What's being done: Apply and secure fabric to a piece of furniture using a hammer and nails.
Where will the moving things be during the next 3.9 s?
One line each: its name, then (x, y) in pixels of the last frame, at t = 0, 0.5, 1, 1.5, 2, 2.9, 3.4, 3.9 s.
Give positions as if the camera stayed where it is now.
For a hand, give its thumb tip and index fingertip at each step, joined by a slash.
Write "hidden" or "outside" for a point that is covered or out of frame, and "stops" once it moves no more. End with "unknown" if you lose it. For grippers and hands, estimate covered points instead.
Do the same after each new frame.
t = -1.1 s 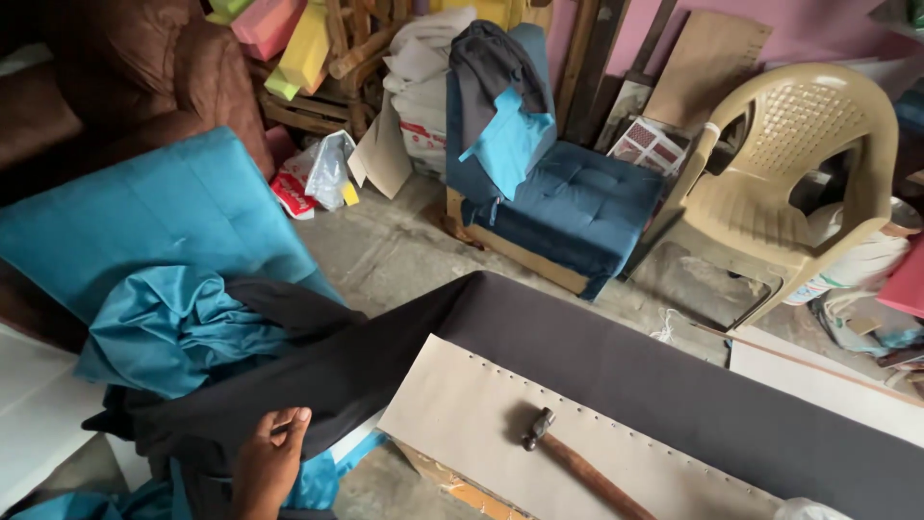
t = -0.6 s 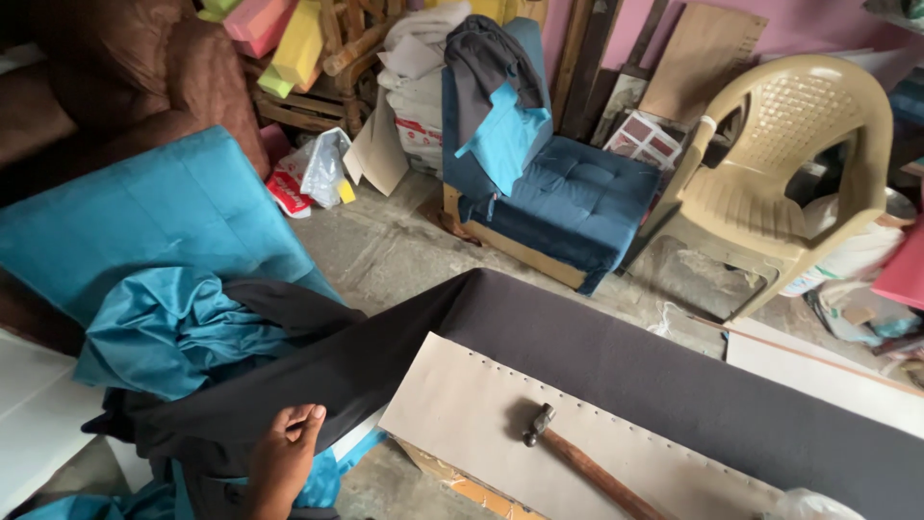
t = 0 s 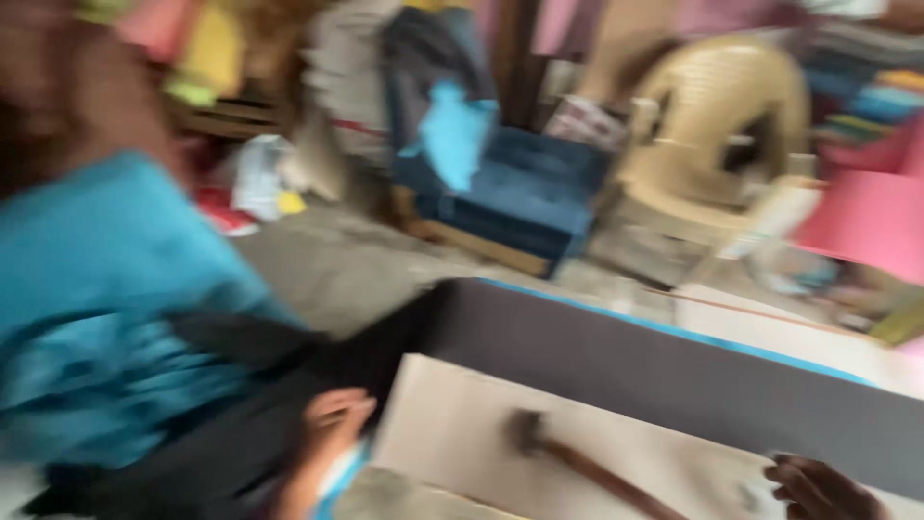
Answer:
wooden-handled hammer: (585, 465) hidden hidden hidden hidden hidden hidden (503, 409)
left hand: (358, 408)/(352, 400) (436, 370)/(420, 377) (435, 367)/(421, 373) (435, 367)/(424, 377) (430, 358)/(419, 368) (425, 367)/(416, 374) (430, 360)/(418, 369) (425, 355)/(411, 364)
right hand: (800, 470)/(770, 461) (465, 378)/(461, 387) (457, 368)/(455, 381) (451, 373)/(457, 384) (448, 369)/(450, 377) (510, 416)/(505, 412) unknown

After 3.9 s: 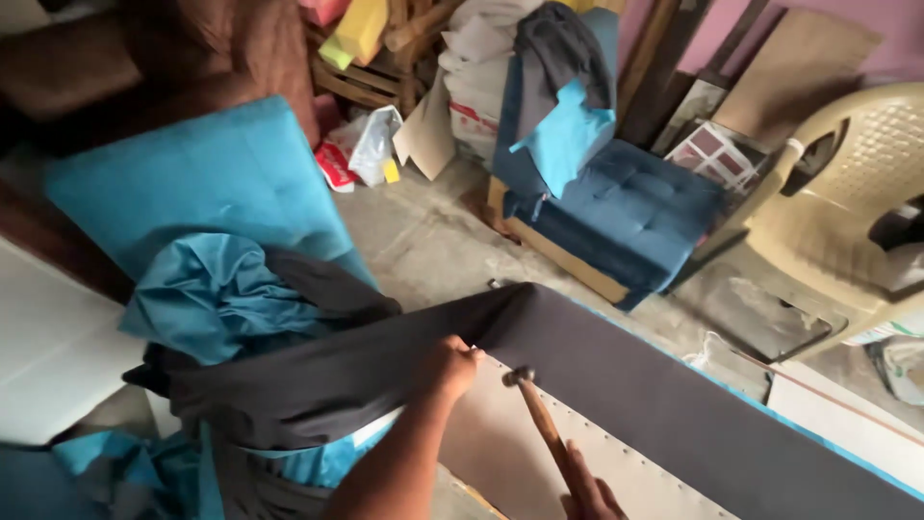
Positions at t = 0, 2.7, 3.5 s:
wooden-handled hammer: (550, 432) (585, 508) (585, 508)
left hand: (488, 351)/(472, 356) (326, 408)/(320, 391) (483, 364)/(476, 362)
right hand: (568, 491)/(577, 447) outside (517, 374)/(514, 375)

